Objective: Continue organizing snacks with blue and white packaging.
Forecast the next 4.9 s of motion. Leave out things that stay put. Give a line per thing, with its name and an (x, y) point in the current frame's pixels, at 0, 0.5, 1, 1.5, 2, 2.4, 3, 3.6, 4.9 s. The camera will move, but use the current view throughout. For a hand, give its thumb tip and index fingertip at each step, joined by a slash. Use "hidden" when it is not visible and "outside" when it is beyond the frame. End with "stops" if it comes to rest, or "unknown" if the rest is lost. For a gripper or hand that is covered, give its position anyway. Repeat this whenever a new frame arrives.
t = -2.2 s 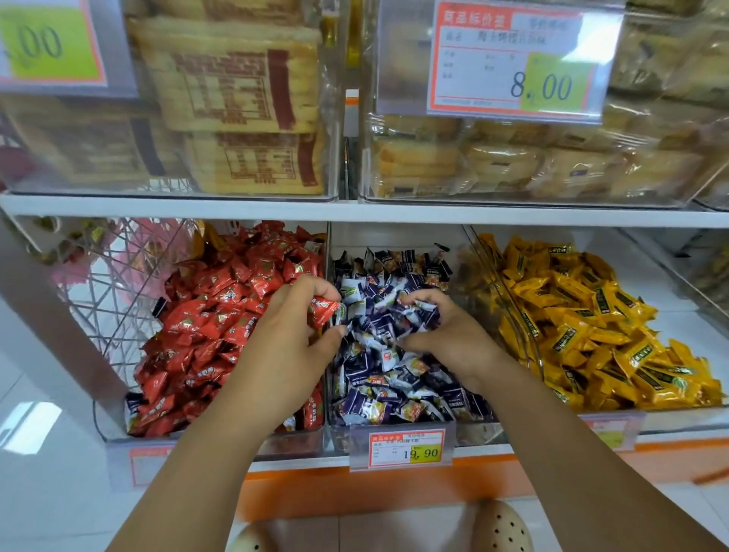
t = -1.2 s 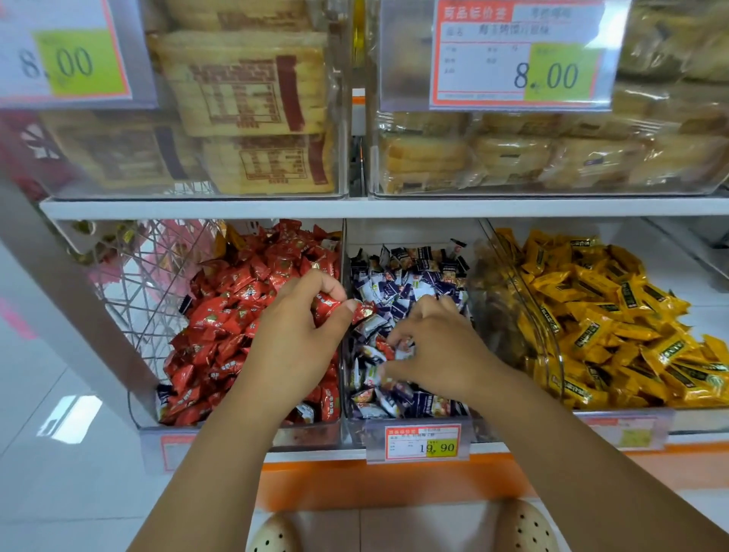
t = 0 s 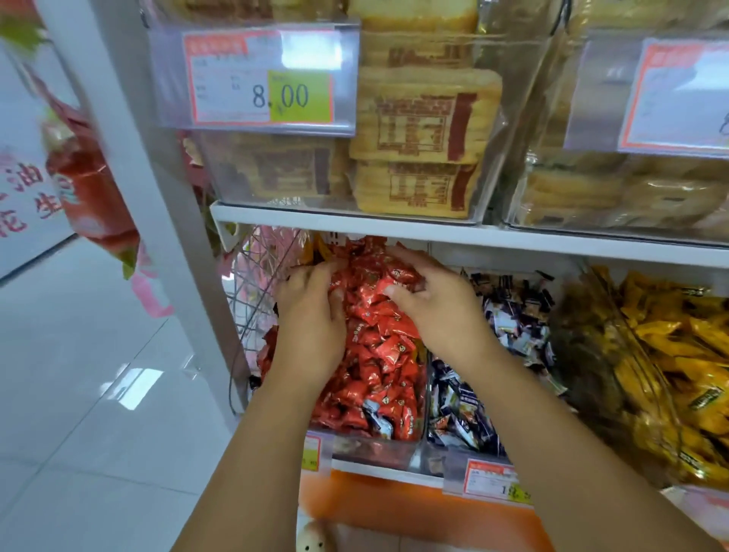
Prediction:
handful of blue and white candies: hidden hidden hidden hidden hidden hidden hidden (510, 342) (504, 296)
left hand: (330, 292)/(338, 264) (389, 308)/(397, 274) (451, 343)/(453, 296) (464, 353)/(464, 303) (465, 355)/(461, 304) (460, 359)/(442, 298) (459, 360)/(443, 298) (461, 365)/(455, 308) (458, 365)/(447, 307)
right hand: (384, 285)/(384, 242) (470, 292)/(454, 270) (493, 378)/(488, 348) (456, 401)/(453, 353) (443, 373)/(446, 317) (474, 314)/(469, 303) (462, 317)/(459, 309) (474, 325)/(460, 314) (478, 317)/(482, 273)

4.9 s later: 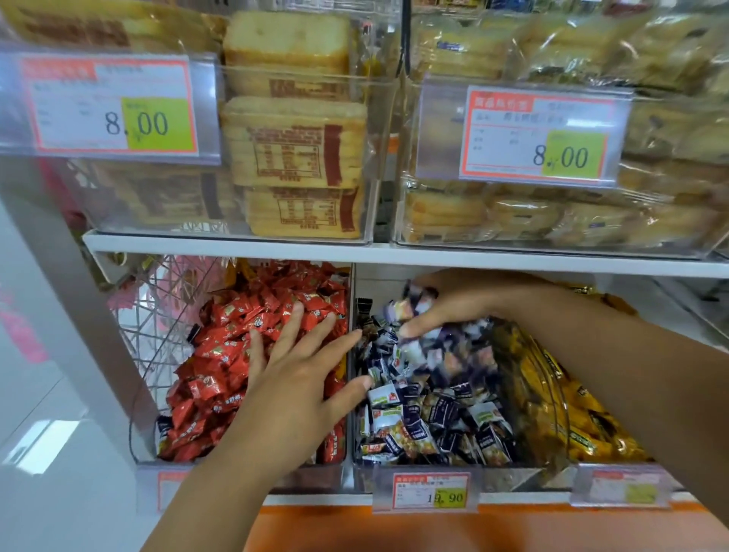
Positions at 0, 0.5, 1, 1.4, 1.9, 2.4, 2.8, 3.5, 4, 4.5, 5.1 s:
handful of blue and white candies: (412, 307) (410, 330) (405, 328) (430, 286) (423, 349) (441, 320) (436, 323) (428, 329) (428, 366) (430, 365) (441, 295)
right hand: (398, 328)/(404, 286) (407, 338)/(427, 299) (419, 338)/(417, 309) (426, 313)/(428, 299) (422, 371)/(405, 338) (441, 345)/(426, 303) (389, 440)/(372, 346) (430, 361)/(414, 302) (454, 423)/(421, 349) (435, 396)/(443, 379) (432, 312)/(434, 286)

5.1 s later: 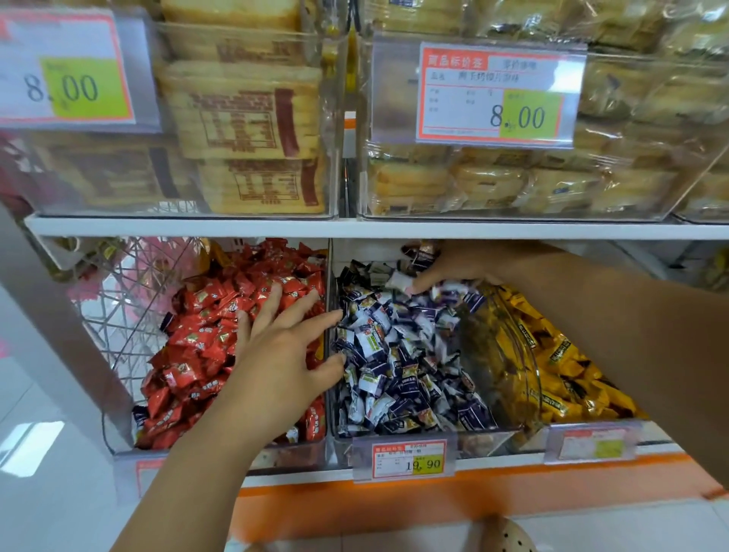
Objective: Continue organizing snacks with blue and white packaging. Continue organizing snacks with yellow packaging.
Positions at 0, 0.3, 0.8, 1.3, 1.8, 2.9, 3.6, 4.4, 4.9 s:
yellow wrapped candy: hidden hidden hidden hidden hidden (273, 388) (260, 370) (161, 366) (144, 368)
yellow wrapped candy: hidden hidden hidden hidden hidden hidden hidden (231, 396) (254, 347)
left hand: (346, 349)/(347, 298) (350, 350)/(344, 299) (346, 359)/(343, 307) (219, 379)/(204, 314) (259, 389)/(214, 306) (233, 413)/(226, 365) (248, 415)/(239, 363) (173, 379)/(165, 369) (168, 371)/(162, 363)
right hand: (408, 289)/(411, 264) (364, 342)/(355, 313) (440, 394)/(401, 332) (369, 318)/(351, 308) (256, 392)/(219, 333) (274, 396)/(270, 372) (249, 370)/(238, 368) (263, 371)/(230, 367) (248, 351)/(246, 312)

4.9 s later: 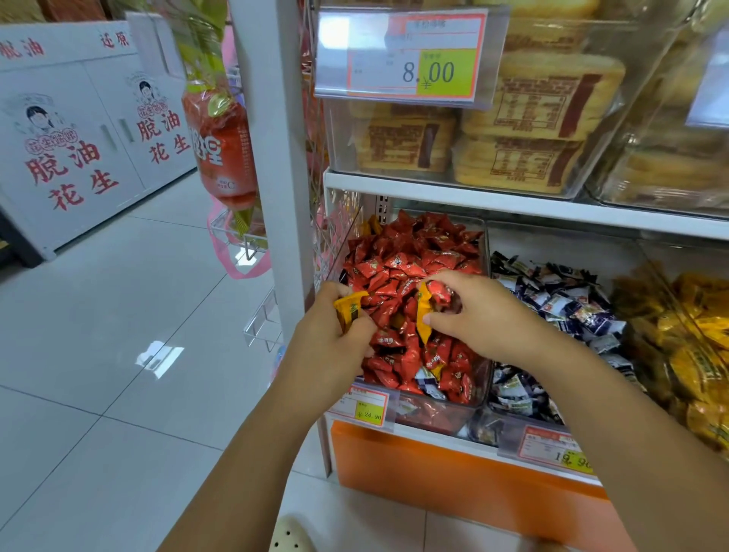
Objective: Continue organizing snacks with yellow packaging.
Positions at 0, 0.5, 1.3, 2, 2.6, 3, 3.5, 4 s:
yellow wrapped candy: (350, 306) (374, 314) (359, 326) (390, 315) (355, 310) (348, 304) (356, 302) (346, 307)
yellow wrapped candy: (424, 311) (392, 299) (365, 313) (396, 303) (362, 296) (356, 289) (364, 287) (355, 290)
yellow wrapped candy: (436, 369) (436, 369) (425, 342) (422, 308) (380, 300) (376, 296) (383, 298) (374, 300)
blue and white wrapped candy: (429, 384) (429, 384) (429, 384) (429, 384) (434, 377) (441, 340) (539, 304) hidden
left hand: (364, 314)/(364, 306) (408, 315)/(400, 309) (379, 331)/(370, 334) (432, 328)/(420, 322) (392, 312)/(378, 329) (387, 307)/(373, 322) (394, 300)/(384, 320) (385, 305)/(370, 326)
right hand: (420, 313)/(417, 279) (415, 312)/(401, 273) (440, 331)/(423, 325) (423, 299)/(417, 289) (423, 388)/(418, 362) (433, 352)/(410, 324) (519, 311)/(508, 285) (426, 357)/(424, 358)

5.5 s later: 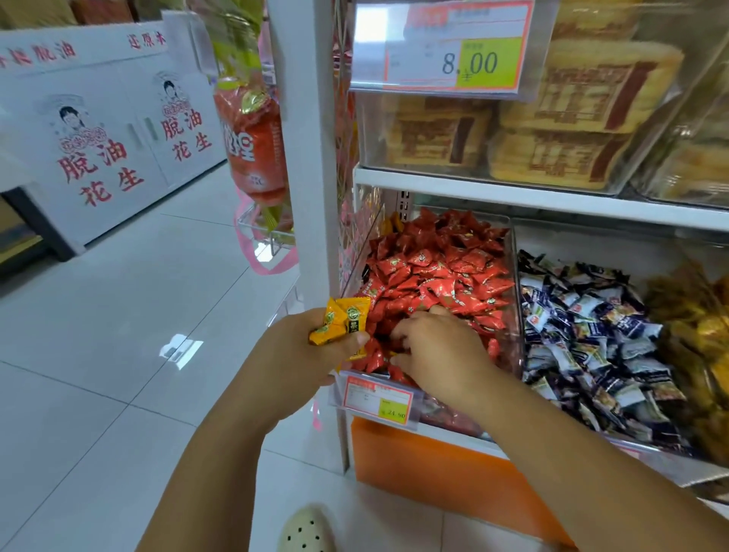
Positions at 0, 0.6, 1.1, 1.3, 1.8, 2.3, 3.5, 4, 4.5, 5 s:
yellow wrapped candy: (328, 328) (348, 323) (385, 300) (384, 289) (370, 306) (326, 313) outside hidden hidden hidden
yellow wrapped candy: (338, 313) (356, 309) (392, 287) (391, 276) (379, 290) (337, 295) hidden hidden hidden hidden
yellow wrapped candy: (355, 321) (372, 314) (407, 292) (405, 280) (392, 289) (352, 297) hidden hidden hidden hidden
yellow wrapped candy: hidden (404, 338) (461, 315) (471, 301) (410, 303) (368, 305) outside hidden hidden hidden
red wrapped candy: hidden (401, 336) (455, 300) hidden hidden hidden hidden hidden hidden hidden
left hand: (363, 331)/(362, 331) (381, 326)/(379, 327) (416, 302)/(412, 308) (414, 289)/(413, 296) (417, 327)/(404, 301) (374, 320)/(369, 318) outside outside (439, 341)/(421, 281) (381, 349)/(384, 282)
right hand: (388, 351)/(388, 335) (424, 329)/(407, 306) (490, 279)/(474, 264) (496, 271)/(489, 263) (416, 282)/(422, 267) (377, 368)/(381, 376) outside outside (555, 310)/(524, 293) (404, 284)/(380, 267)

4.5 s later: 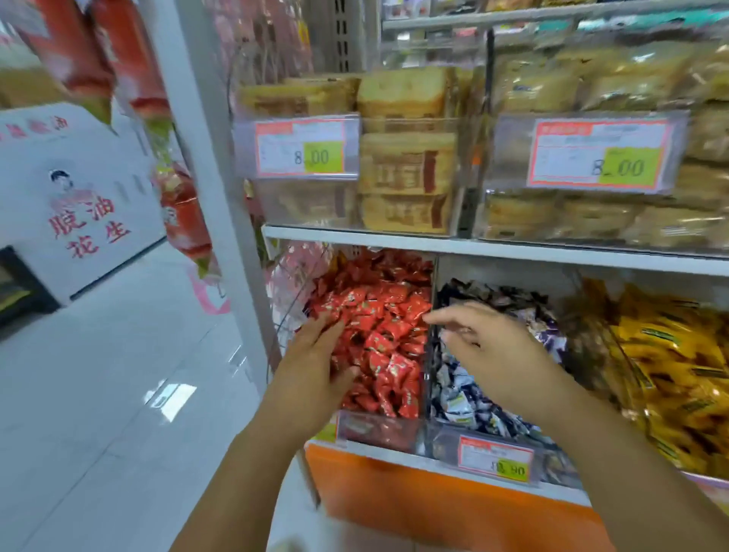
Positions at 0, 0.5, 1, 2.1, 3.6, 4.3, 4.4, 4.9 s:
dark blue and white wrapped candy: hidden hidden (312, 314) (254, 364) (293, 339) (301, 320) (284, 325) (209, 347)
yellow wrapped candy: hidden hidden hidden (304, 330) (336, 317) (319, 324) (304, 330) (234, 350)
left hand: (358, 363)/(345, 312) (307, 374)/(308, 314) (301, 371)/(298, 316) (249, 376)/(250, 378) (294, 349)/(298, 333) (332, 332)/(311, 325) (318, 337)/(295, 335) (250, 355)/(227, 362)
right hand: (441, 329)/(417, 316) (331, 315)/(312, 301) (301, 315)/(307, 292) (298, 370)/(291, 360) (350, 311)/(344, 288) (341, 308)/(341, 290) (341, 300)/(348, 287) (306, 371)/(295, 336)

